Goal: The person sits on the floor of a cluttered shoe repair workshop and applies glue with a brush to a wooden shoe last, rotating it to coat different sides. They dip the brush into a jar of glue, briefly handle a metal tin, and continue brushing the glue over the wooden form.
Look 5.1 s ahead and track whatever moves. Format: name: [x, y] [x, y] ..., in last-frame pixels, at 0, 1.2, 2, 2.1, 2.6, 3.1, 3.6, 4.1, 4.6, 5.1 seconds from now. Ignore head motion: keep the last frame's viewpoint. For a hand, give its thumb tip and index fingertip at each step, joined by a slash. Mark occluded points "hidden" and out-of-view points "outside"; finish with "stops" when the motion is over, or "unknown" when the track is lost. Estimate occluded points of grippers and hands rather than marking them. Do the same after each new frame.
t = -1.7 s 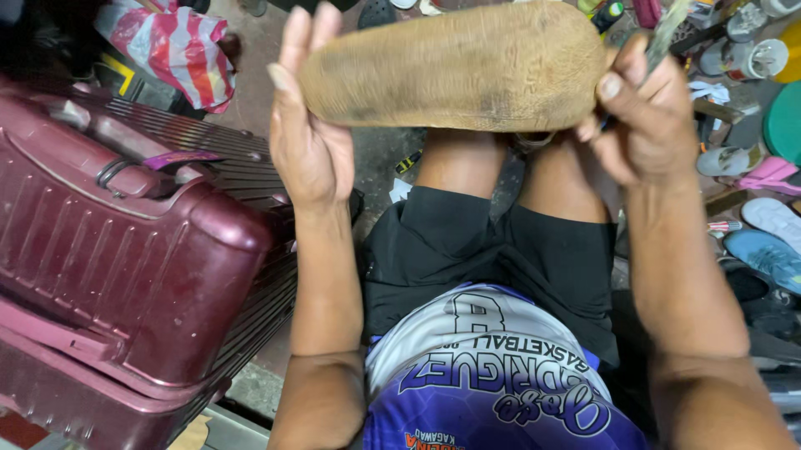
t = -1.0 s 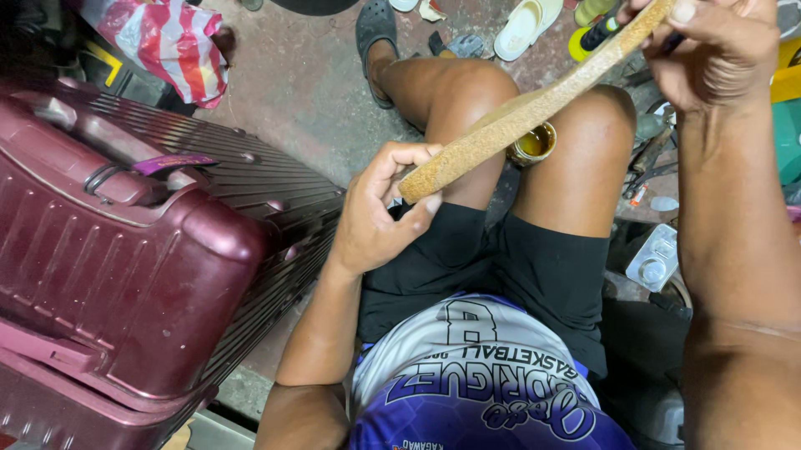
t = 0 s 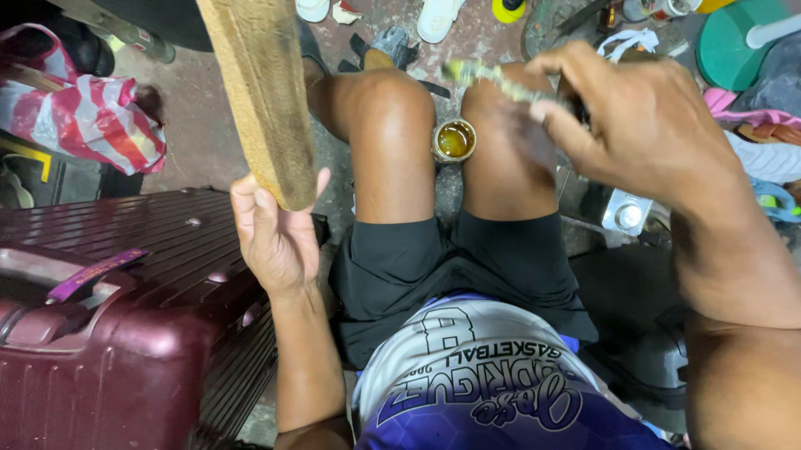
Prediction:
tan wooden shoe form (sole): [259, 81] [314, 53] [351, 24] [348, 28] [340, 27] [343, 30] [336, 31] [335, 35] [336, 36] [339, 41]
glue-crusted brush: [519, 91] [668, 144] [465, 60] [458, 75] [464, 66] [446, 63] [433, 93] [434, 72] [442, 71] [457, 72]
left hand: [254, 193]/[262, 176] [307, 187]/[308, 171] [328, 198]/[327, 187] [327, 197]/[326, 186] [319, 199]/[317, 188] stops
right hand: [547, 114]/[553, 87] [680, 178]/[675, 135] [495, 87]/[498, 48] [494, 99]/[486, 65] [498, 94]/[500, 63] [483, 83]/[481, 59] [467, 115]/[459, 82] [458, 98]/[462, 59] [462, 102]/[470, 70] [475, 97]/[484, 63]

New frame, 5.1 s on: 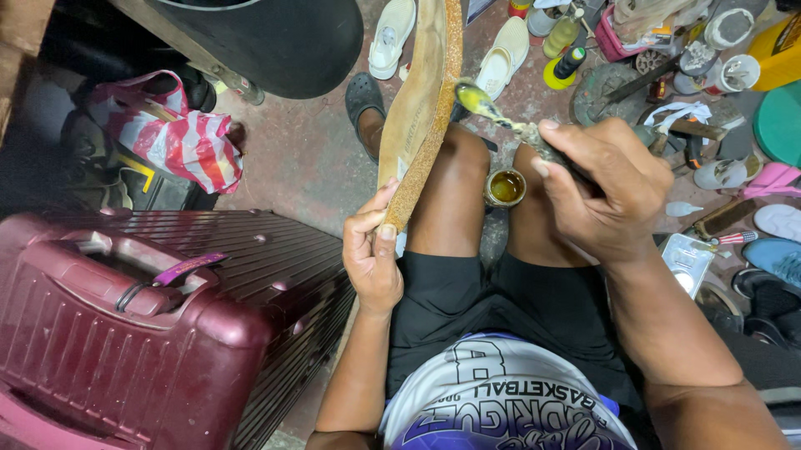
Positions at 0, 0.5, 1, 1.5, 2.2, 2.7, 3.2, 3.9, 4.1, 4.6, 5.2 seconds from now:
tan wooden shoe form (sole): [424, 100] [422, 99] [412, 100] [392, 121] [398, 120] [421, 110] [438, 119] [433, 113] [438, 111] [418, 118] [412, 108]
glue-crusted brush: [526, 130] [514, 136] [494, 155] [532, 167] [543, 186] [490, 185] [499, 143] [490, 179] [515, 120] [554, 150] [524, 191]
left hand: [387, 225]/[386, 217] [384, 224]/[384, 215] [383, 225]/[385, 211] [367, 214]/[368, 201] [377, 209]/[383, 189] [398, 203]/[403, 182] [403, 216]/[412, 197] [398, 211]/[405, 194] [400, 216]/[409, 196] [385, 212]/[391, 196] [381, 206]/[389, 185]
right hand: [539, 151]/[550, 124] [528, 155]/[537, 123] [517, 171]/[513, 142] [563, 196]/[560, 163] [575, 185]/[564, 178] [513, 211]/[505, 185] [526, 168]/[521, 144] [510, 203]/[499, 175] [540, 152]/[537, 125] [573, 175]/[578, 142] [538, 193]/[540, 186]

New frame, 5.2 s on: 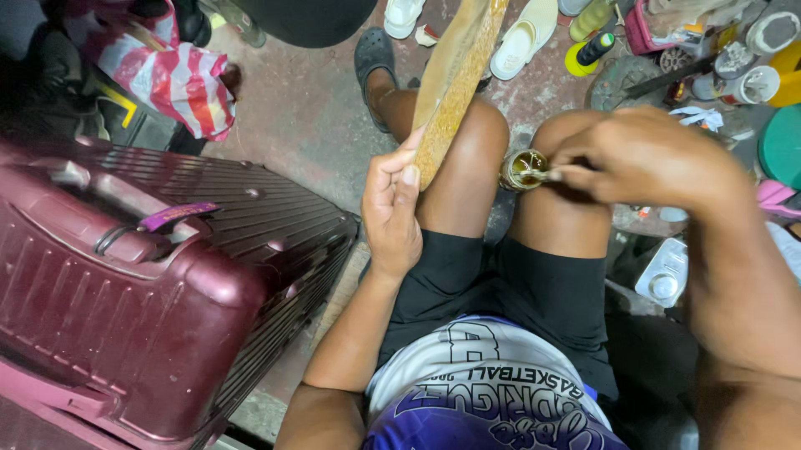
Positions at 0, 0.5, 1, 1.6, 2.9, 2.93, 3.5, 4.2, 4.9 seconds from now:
tan wooden shoe form (sole): [458, 65] [477, 57] [481, 63] [485, 67] [451, 75] [449, 73] [485, 56] [509, 61] [500, 68]
glue-crusted brush: [553, 175] [536, 163] [525, 153] [567, 118] [523, 158] [528, 158] [602, 176] [554, 153] [539, 166]
left hand: [407, 171]/[417, 150] [427, 157]/[435, 136] [429, 168]/[440, 144] [424, 170]/[434, 150] [405, 155]/[412, 136] [405, 154]/[413, 135] [430, 156]/[440, 135] [453, 156]/[463, 142] [445, 152]/[458, 142]
right hand: [568, 179]/[570, 172] [571, 188]/[568, 160] [548, 173]/[546, 148] [579, 138]/[589, 114] [536, 165]/[557, 152] [551, 161]/[570, 151] [635, 198]/[629, 180] [570, 175]/[578, 152] [556, 192]/[560, 166]

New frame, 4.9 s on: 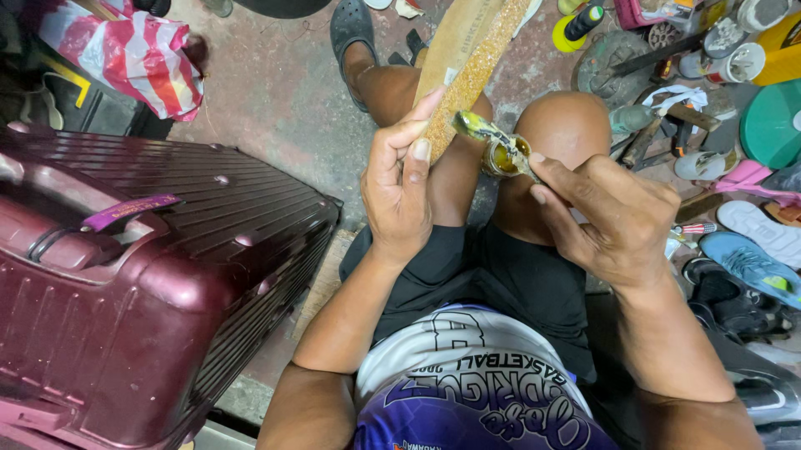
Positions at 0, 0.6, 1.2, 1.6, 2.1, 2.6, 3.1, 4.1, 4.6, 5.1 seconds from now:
tan wooden shoe form (sole): [476, 48] [456, 42] [466, 44] [459, 44] [452, 41] [380, 34] [312, 102] [311, 111] stops
glue-crusted brush: [518, 157] [506, 169] [515, 122] [497, 128] [489, 147] [658, 78] [608, 134] [532, 135] [562, 148] [397, 64]
left hand: [416, 144]/[431, 132] [408, 135]/[422, 117] [411, 146]/[423, 129] [404, 153]/[412, 131] [395, 151]/[404, 126] [316, 135]/[334, 111] [291, 134]/[297, 118] [501, 153]/[496, 137] [589, 167]/[580, 160] [382, 86]/[411, 75]
right hand: [536, 185]/[541, 158] [530, 196]/[532, 170] [530, 155]/[540, 127] [514, 155]/[521, 133] [504, 166]/[510, 142] [684, 123]/[656, 98] [628, 158]/[602, 148] [552, 179]/[540, 161] [597, 181]/[562, 181] [688, 205]/[705, 220]

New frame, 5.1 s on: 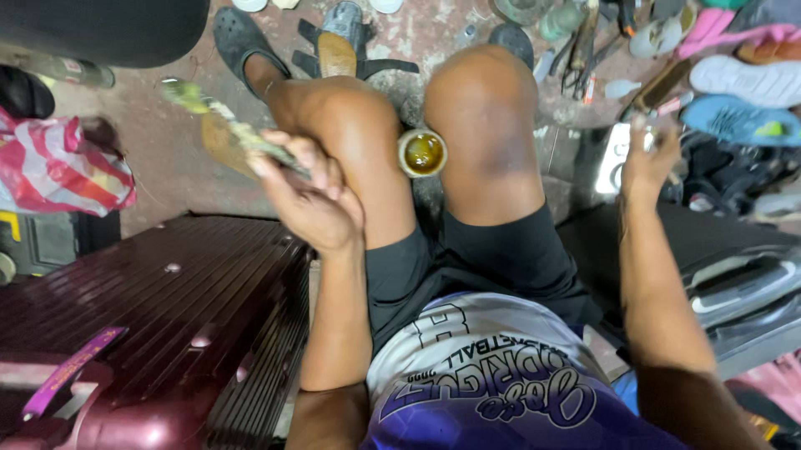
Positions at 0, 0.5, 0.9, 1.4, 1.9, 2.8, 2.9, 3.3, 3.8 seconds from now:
glue-crusted brush: [248, 135] [248, 127] [246, 135] [317, 167] [486, 239] [387, 164] [380, 150] [277, 116] [280, 106]
rectangular metal tin: [608, 160] [602, 155] [609, 135] [716, 97] [705, 303] [589, 189] [575, 168] [547, 144] [523, 114]
small glue-coated stopper plug: hidden hidden hidden outside [635, 169] [454, 173] [437, 158] [341, 103] [321, 102]
left hand: [243, 164]/[269, 137] [269, 153]/[280, 131] [302, 139]/[292, 152] [414, 197]/[369, 192] [571, 362]/[560, 186] [450, 183]/[413, 192] [425, 158]/[408, 165] [334, 110]/[316, 141] [324, 105]/[315, 87]
right hand: [633, 111]/[656, 119] [566, 164]/[662, 158] [592, 149]/[675, 115] [683, 167]/outside [694, 386]/outside [633, 272]/[676, 76] [620, 250]/[650, 59] [611, 219]/[582, 29] [578, 159]/outside

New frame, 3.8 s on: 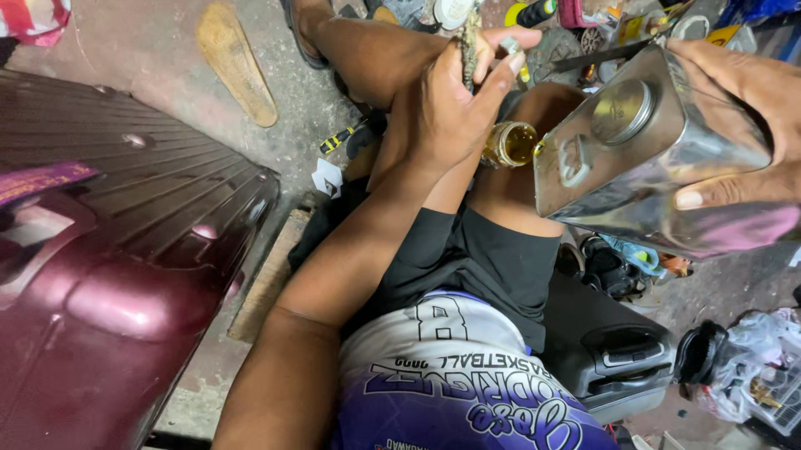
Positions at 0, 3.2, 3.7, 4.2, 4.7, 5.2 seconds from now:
glue-crusted brush: [471, 37] [434, 52] [436, 51] [434, 50] [446, 39] [482, 91]
rectangular metal tin: [645, 150] hidden hidden [652, 185] [628, 167] [636, 151]
small glue-coated stopper plug: [514, 55] [494, 81] [496, 82] [498, 87] [512, 85] [544, 110]
left hand: [514, 59]/[523, 40] [487, 77]/[456, 91] [489, 79]/[459, 92] [488, 83]/[457, 90] [504, 85]/[470, 84] [531, 115]/[493, 119]

